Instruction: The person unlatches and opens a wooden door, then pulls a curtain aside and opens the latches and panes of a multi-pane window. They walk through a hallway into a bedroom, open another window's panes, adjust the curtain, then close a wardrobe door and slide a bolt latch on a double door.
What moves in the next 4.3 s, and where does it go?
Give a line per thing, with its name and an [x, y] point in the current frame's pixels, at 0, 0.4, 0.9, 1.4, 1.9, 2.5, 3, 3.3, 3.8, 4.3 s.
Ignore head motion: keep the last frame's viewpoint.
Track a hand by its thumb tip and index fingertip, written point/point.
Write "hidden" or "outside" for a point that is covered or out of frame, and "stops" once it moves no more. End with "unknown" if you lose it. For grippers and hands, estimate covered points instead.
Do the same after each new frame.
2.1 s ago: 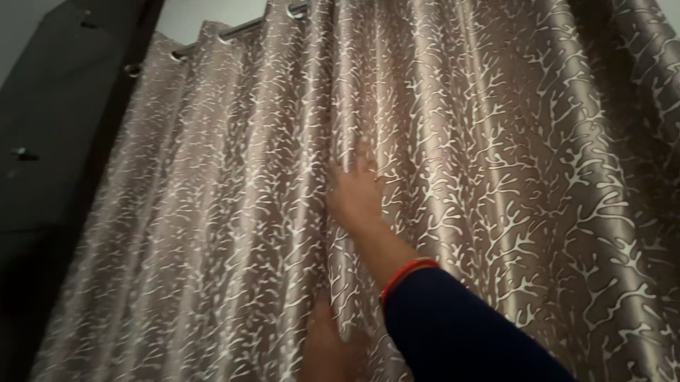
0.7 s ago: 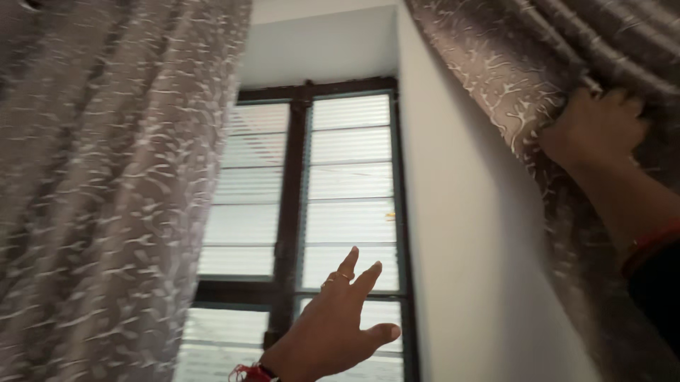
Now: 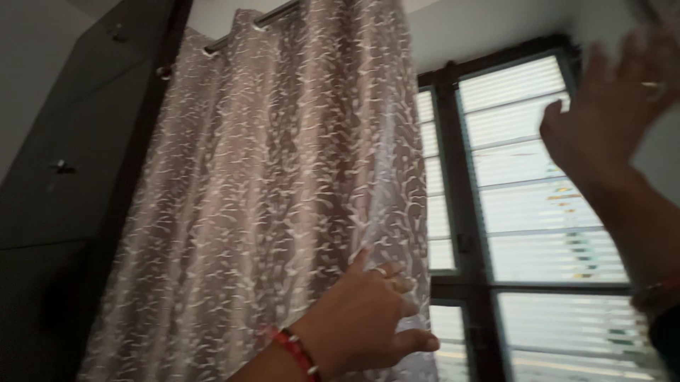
brown branch-patterned curtain: [271, 191] [254, 199] [233, 209] [201, 215] [169, 219] [115, 233] [135, 258] [208, 263] stops
wood-framed striped glass window pane: [436, 180] [436, 180] [436, 180] [436, 180] [436, 180] [436, 180] [436, 180] [436, 180] [436, 180] [378, 197]
left hand: [425, 347]/[395, 324] [329, 318]/[335, 319] [258, 287]/[262, 284] [196, 273]/[204, 270] [147, 270]/[150, 271] [122, 284]/[124, 285] [190, 313]/[192, 312] [252, 324]/[256, 320] [325, 318]/[322, 282] [348, 306]/[344, 266]
right hand: [561, 111]/[604, 58] [323, 166]/[361, 130] [284, 161]/[294, 130] [223, 156]/[236, 132] [186, 159]/[190, 140] [151, 184]/[159, 165] [178, 208]/[192, 195] [212, 226]/[224, 220] [373, 281]/[387, 265] [376, 300]/[385, 278]

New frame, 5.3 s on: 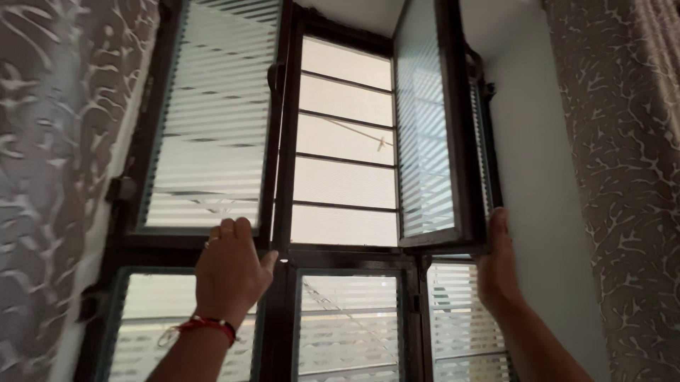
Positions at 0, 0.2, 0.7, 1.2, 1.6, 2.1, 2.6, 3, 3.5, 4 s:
wood-framed striped glass window pane: [212, 117] [205, 110] [176, 71] [151, 72] [97, 99] [161, 189] hidden hidden hidden hidden
wood-framed striped glass window pane: [433, 127] [440, 126] [465, 125] [480, 149] [471, 151] [462, 189] [471, 261] [471, 261] hidden hidden
wood-framed striped glass window pane: [462, 324] [462, 324] [462, 324] [462, 324] [462, 324] [462, 324] [462, 324] [462, 324] [482, 373] [491, 369]
left hand: [276, 255]/[242, 232] [260, 247]/[216, 229] [168, 211]/[133, 218] [103, 206]/[69, 209] [47, 209]/[7, 217] unknown
right hand: [506, 218]/[488, 210] [516, 217]/[498, 209] [463, 220]/[451, 227] [531, 223]/[509, 240] [525, 225]/[502, 234] [493, 225]/[483, 233] outside outside outside outside

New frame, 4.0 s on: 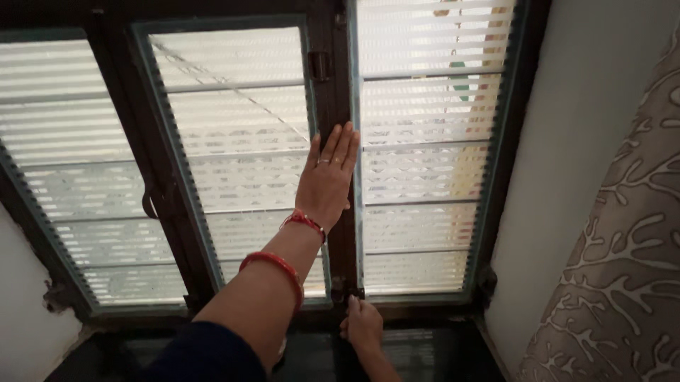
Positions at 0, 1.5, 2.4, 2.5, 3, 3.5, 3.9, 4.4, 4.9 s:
wood-framed striped glass window pane: [425, 143] [412, 301] stops
wood-framed striped glass window pane: [80, 175] [80, 175] [80, 175] [80, 175] [80, 175] [80, 175] [80, 175] [80, 175] [81, 192]
small plastic bag with red items: [273, 343] [273, 343] [274, 343] [292, 345] [410, 334] [402, 346] stops
left hand: [350, 200]/[361, 124] [386, 354]/[381, 302] outside/[175, 361] outside/[201, 355] outside/[264, 346] [226, 361]/[202, 321] [187, 274]/[168, 216] [177, 200]/[175, 151] [180, 202]/[185, 155]
right hand: [347, 276]/[339, 301] [444, 362]/[445, 364] [236, 355]/[243, 327] [258, 357]/[263, 333] [390, 342]/[397, 321] [305, 324]/[312, 322] [185, 299]/[187, 318] [192, 280]/[178, 300] [190, 280]/[182, 297]

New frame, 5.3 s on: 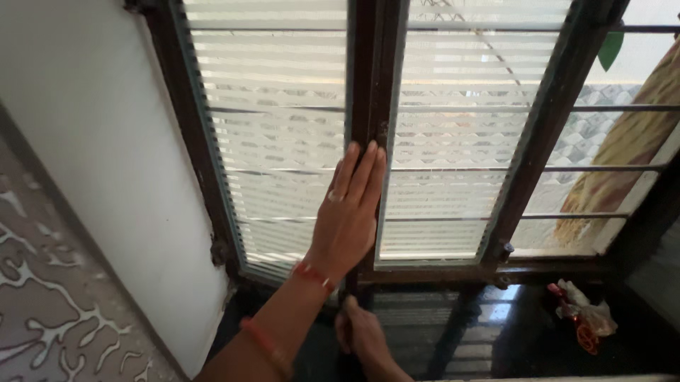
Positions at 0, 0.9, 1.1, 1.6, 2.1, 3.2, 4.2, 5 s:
wood-framed striped glass window pane: [276, 143] [57, 240] [47, 206] [216, 287] hidden hidden hidden hidden
wood-framed striped glass window pane: [462, 133] [458, 146] [481, 142] [653, 223] outside hidden hidden hidden
left hand: [362, 197]/[383, 148] [57, 354]/[51, 288] [40, 358]/[39, 294] [443, 366]/[467, 328] outside unknown
right hand: [349, 284]/[338, 317] [347, 220]/[388, 202] [369, 256]/[402, 235] [568, 381]/[570, 324] outside unknown

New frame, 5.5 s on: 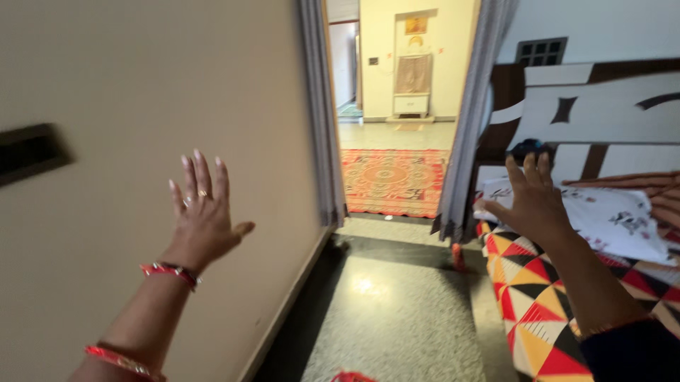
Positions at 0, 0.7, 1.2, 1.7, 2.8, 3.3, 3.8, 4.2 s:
left hand: [259, 223]/[219, 151] [304, 145]/[275, 108] [332, 125]/[313, 99] [367, 115]/[354, 93] [370, 98]/[362, 81] [362, 92]/[353, 78] [343, 93]/[333, 81] [332, 87]/[322, 78]
right hand: [471, 199]/[504, 146] [452, 139]/[476, 105] [426, 113]/[444, 87] [422, 106]/[431, 90] [420, 87]/[426, 77] [414, 76]/[420, 67] [387, 83]/[390, 76] [376, 78]/[378, 75]

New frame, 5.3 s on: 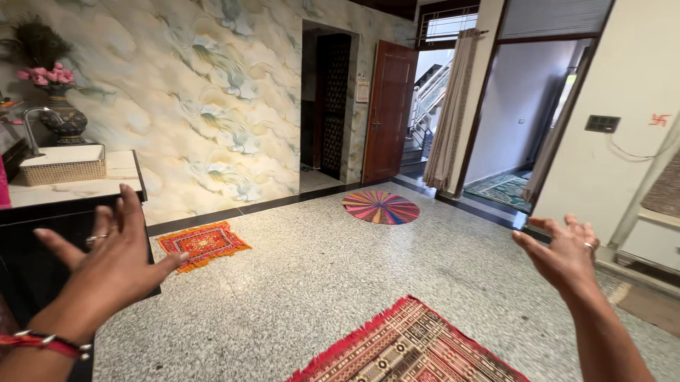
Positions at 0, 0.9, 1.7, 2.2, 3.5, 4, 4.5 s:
left hand: [182, 258]/[119, 188] [271, 179]/[260, 134] [308, 142]/[296, 117] [313, 132]/[311, 115] [355, 124]/[356, 111] [387, 120]/[389, 103] [403, 130]/[414, 120]
right hand: [499, 223]/[522, 202] [403, 153]/[420, 143] [390, 122]/[401, 116] [380, 118]/[390, 113] [398, 115]/[401, 113] [419, 118]/[423, 116] [435, 119]/[440, 118]

